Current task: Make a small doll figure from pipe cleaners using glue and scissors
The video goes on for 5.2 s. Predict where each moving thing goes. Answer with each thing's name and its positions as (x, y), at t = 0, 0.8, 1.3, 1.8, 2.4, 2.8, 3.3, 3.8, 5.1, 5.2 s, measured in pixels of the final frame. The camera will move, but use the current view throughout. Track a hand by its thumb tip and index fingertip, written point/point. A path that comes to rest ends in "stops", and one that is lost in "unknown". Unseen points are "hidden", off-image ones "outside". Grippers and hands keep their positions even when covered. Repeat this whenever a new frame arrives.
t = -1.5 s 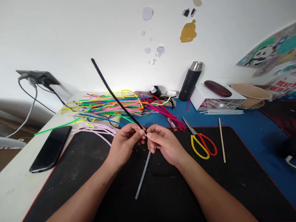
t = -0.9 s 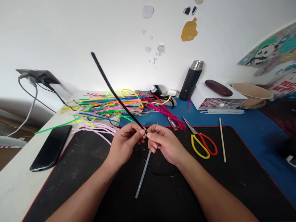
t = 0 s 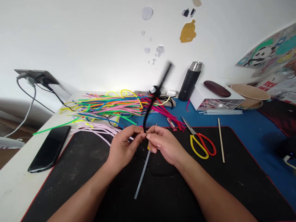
black pipe cleaner: (155, 97) (120, 114) (119, 107) (118, 119) (117, 117) (117, 115) (131, 107) (150, 100) (137, 107) (127, 113)
left hand: (144, 134)/(144, 138) (142, 128)/(139, 131) (144, 128)/(140, 133) (146, 131)/(143, 136) (144, 130)/(141, 135) (145, 130)/(142, 135) (145, 131)/(142, 136) (145, 135)/(144, 137) (149, 136)/(143, 138) (145, 131)/(141, 134)
right hand: (146, 135)/(148, 136) (147, 130)/(148, 134) (145, 131)/(148, 133) (147, 130)/(150, 133) (147, 130)/(149, 133) (147, 131)/(149, 134) (148, 136)/(149, 137) (147, 138)/(148, 138) (146, 130)/(146, 131) (148, 129)/(148, 131)

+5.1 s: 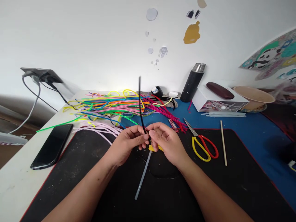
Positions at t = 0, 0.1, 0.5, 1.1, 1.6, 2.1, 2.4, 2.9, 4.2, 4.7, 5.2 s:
black pipe cleaner: (140, 107) (130, 112) (122, 111) (120, 122) (117, 125) (118, 123) (117, 124) (123, 120) (117, 121) stops
left hand: (151, 136)/(145, 139) (148, 131)/(143, 134) (145, 129)/(141, 132) (148, 131)/(145, 131) (146, 128)/(144, 129) (148, 130)/(146, 132) (147, 130)/(145, 132) (149, 130)/(145, 136) (148, 130)/(146, 133) stops

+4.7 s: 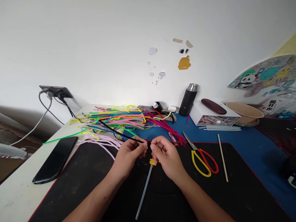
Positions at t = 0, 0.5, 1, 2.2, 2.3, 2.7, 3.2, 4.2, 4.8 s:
black pipe cleaner: (121, 134) (122, 134) (127, 126) (136, 117) (134, 123) (124, 131) (124, 140) stops
right hand: (150, 144)/(152, 146) (151, 145)/(152, 147) (151, 147)/(153, 149) (151, 149)/(151, 152) (150, 147)/(150, 148) (150, 144)/(149, 143) (150, 144)/(151, 147) (152, 142)/(152, 145) (153, 140)/(153, 145)

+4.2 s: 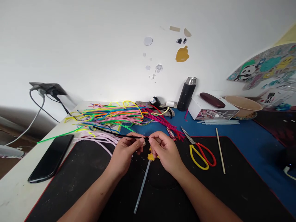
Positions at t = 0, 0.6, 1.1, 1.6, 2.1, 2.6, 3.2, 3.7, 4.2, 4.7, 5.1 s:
black pipe cleaner: (119, 135) (118, 136) (119, 135) (126, 138) (129, 146) (127, 146) (126, 146) stops
left hand: (145, 138)/(144, 139) (144, 136)/(142, 138) (146, 137)/(146, 139) (136, 136)/(138, 131) (144, 141)/(145, 142) (143, 142)/(146, 143) (142, 141)/(144, 142) stops
right hand: (149, 138)/(149, 141) (150, 136)/(150, 140) (149, 138)/(150, 141) (150, 139)/(150, 142) (149, 140)/(149, 144) (148, 139)/(148, 143) (150, 133)/(151, 137) (183, 141)/(183, 141) (200, 156)/(197, 147) (200, 155)/(199, 150) (203, 155)/(201, 152)

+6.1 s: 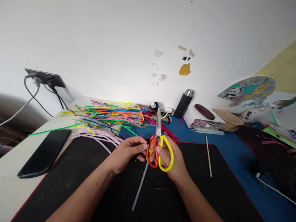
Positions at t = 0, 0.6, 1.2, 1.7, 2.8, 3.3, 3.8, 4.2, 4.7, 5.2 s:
black pipe cleaner: (136, 154) (136, 153) (133, 150) (129, 155) (124, 147) (120, 139) (117, 138) (115, 136) stops
red and yellow scissors: (160, 143) (156, 128) (165, 127) (157, 130) (141, 144) (142, 147) (141, 149) stops
left hand: (149, 145)/(145, 148) (145, 140)/(142, 142) (141, 135)/(136, 140) (144, 137)/(138, 140) (135, 130)/(134, 135) (134, 130)/(133, 134) (132, 131)/(132, 133) stops
right hand: (154, 149)/(156, 146) (163, 133)/(154, 139) (165, 131)/(156, 138) (159, 131)/(149, 133) (141, 150)/(140, 146) (141, 146)/(135, 141) (136, 150)/(135, 147) (134, 153)/(134, 149) (134, 152)/(135, 152) (133, 154)/(136, 153)

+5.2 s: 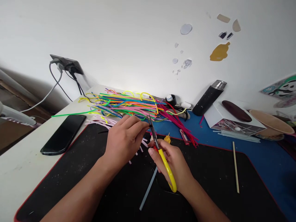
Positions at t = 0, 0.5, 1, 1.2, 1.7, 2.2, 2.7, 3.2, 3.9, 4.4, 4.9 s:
red and yellow scissors: (160, 151) (159, 152) (159, 152) (159, 152) (158, 152) (157, 152) (157, 151) (155, 153) (155, 153) (155, 156) (154, 151)
right hand: (146, 151)/(148, 149) (147, 150)/(147, 147) (148, 150)/(147, 149) (147, 150)/(146, 150) (146, 152)/(147, 148) (144, 154)/(146, 144) (143, 153)/(147, 144) (144, 153)/(145, 147) (136, 167)/(144, 153) (136, 169)/(142, 150) (140, 159)/(144, 147)

